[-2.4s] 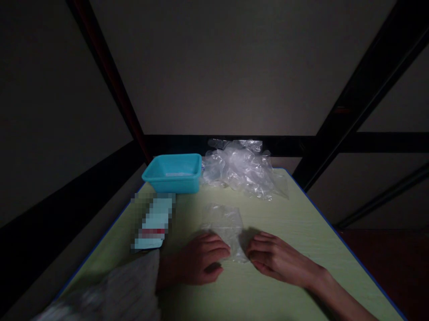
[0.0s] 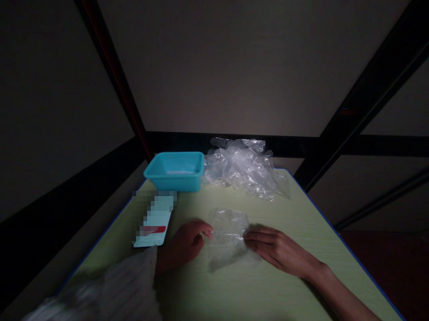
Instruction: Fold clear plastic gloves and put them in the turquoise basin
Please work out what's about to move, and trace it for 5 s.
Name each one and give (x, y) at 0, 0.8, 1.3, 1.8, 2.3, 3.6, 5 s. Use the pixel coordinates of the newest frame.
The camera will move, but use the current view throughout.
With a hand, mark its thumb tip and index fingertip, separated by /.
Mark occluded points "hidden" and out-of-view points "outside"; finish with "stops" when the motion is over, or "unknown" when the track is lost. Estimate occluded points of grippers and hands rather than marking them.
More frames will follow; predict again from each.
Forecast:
folded clear plastic glove: (229, 236) (233, 232) (233, 228) stops
left hand: (196, 239)/(210, 238) (201, 237)/(212, 237) (202, 233)/(211, 225) (207, 233)/(211, 211) (207, 233)/(211, 212) (206, 234)/(210, 212) (202, 236)/(212, 229)
right hand: (253, 252)/(241, 247) (256, 243)/(260, 254) (252, 231)/(258, 235) (255, 230)/(252, 212) (254, 231)/(248, 218) (250, 239)/(244, 220) (247, 244)/(239, 223)

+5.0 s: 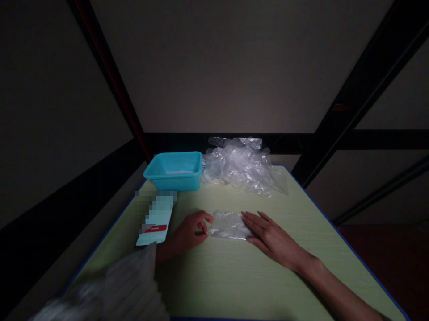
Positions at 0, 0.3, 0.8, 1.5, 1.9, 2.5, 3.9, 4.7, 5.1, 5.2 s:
left hand: (202, 233)/(212, 226) (206, 232)/(211, 237) (206, 233)/(209, 241) (204, 238)/(205, 244) (204, 239)/(201, 247) (230, 241)/(235, 221) (250, 244)/(237, 215) (221, 237)/(220, 209) (214, 239)/(224, 212) (212, 238)/(224, 212)
right hand: (247, 239)/(238, 220) (247, 240)/(238, 220) (247, 240)/(239, 221) (247, 241)/(240, 221) (247, 242)/(240, 221) (244, 253)/(241, 215) (243, 249)/(241, 216) (243, 251)/(242, 215) (261, 215)/(252, 201) (262, 215)/(253, 202)

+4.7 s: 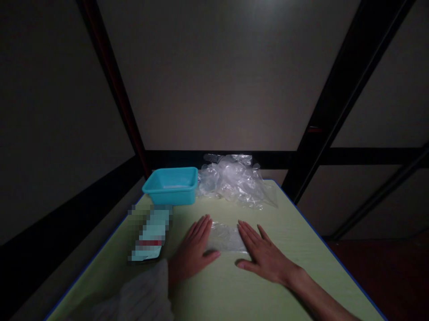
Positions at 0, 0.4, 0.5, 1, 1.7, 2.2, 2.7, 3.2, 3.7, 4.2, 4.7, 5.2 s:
left hand: (215, 250)/(215, 221) (208, 253)/(218, 224) (206, 251)/(218, 224) (202, 244)/(215, 222) (210, 249)/(212, 256) (208, 247)/(210, 256) (209, 244)/(213, 240) (205, 236)/(209, 225) (202, 232)/(208, 225) (202, 233)/(209, 227) (222, 264)/(228, 267) (223, 263)/(228, 267)
right hand: (236, 263)/(236, 227) (252, 227)/(244, 213) (253, 226)/(245, 214) (253, 228)/(246, 217) (242, 249)/(238, 229) (242, 253)/(236, 232) (242, 262)/(244, 264) (241, 278)/(229, 266) (255, 233)/(253, 235) (249, 240)/(250, 242) (245, 259)/(245, 262) (242, 254)/(242, 257)

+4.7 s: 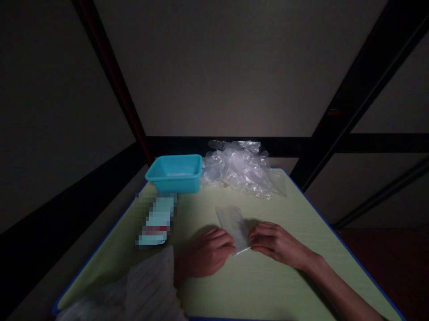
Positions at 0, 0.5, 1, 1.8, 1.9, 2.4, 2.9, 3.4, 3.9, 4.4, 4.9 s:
left hand: (227, 252)/(234, 255) (229, 251)/(234, 255) (230, 252)/(233, 255) (231, 255)/(233, 255) (231, 257)/(233, 254) (231, 245)/(229, 251) (231, 243)/(228, 250) (231, 243)/(229, 248) (232, 244)/(229, 250) (232, 248)/(231, 253) (220, 240)/(228, 241)
right hand: (251, 249)/(251, 252) (248, 244)/(247, 246) (247, 242)/(249, 249) (246, 242)/(247, 249) (246, 242)/(247, 249) (247, 248)/(245, 249) (247, 247)/(248, 247) (248, 243)/(250, 249) (249, 251)/(247, 247) (246, 250)/(234, 239) (246, 250)/(234, 242)

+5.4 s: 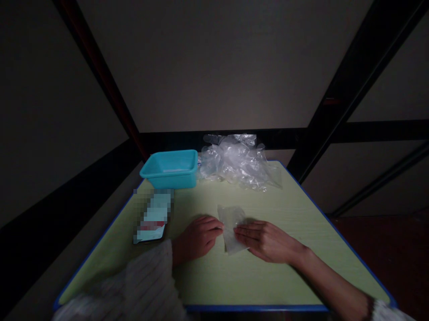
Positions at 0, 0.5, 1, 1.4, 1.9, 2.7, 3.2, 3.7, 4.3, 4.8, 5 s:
folded clear plastic glove: (233, 229) (235, 224) (238, 221) (236, 218) (237, 218) (236, 217) stops
left hand: (216, 235)/(225, 237) (217, 234)/(225, 239) (215, 234)/(226, 238) (217, 232)/(229, 232) (221, 237)/(231, 227) stops
right hand: (244, 246)/(233, 238) (244, 238)/(238, 242) (237, 219)/(250, 226) (236, 215)/(244, 221) (240, 217)/(240, 217) (243, 217)/(238, 200) (249, 219)/(235, 203) (228, 251)/(224, 214) stops

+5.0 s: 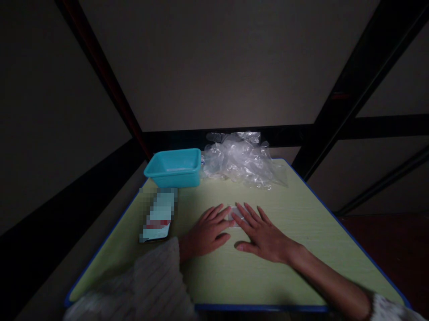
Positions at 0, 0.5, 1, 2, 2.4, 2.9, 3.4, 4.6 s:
folded clear plastic glove: (238, 216) (238, 216) (241, 216) (241, 215) (240, 214) (241, 219) (238, 216) (244, 233)
left hand: (226, 237)/(235, 224) (226, 237)/(234, 225) (225, 236)/(234, 225) (226, 236)/(235, 223) (226, 235)/(236, 217) (228, 227)/(229, 218) (228, 212)/(223, 218) (234, 224)/(225, 228)

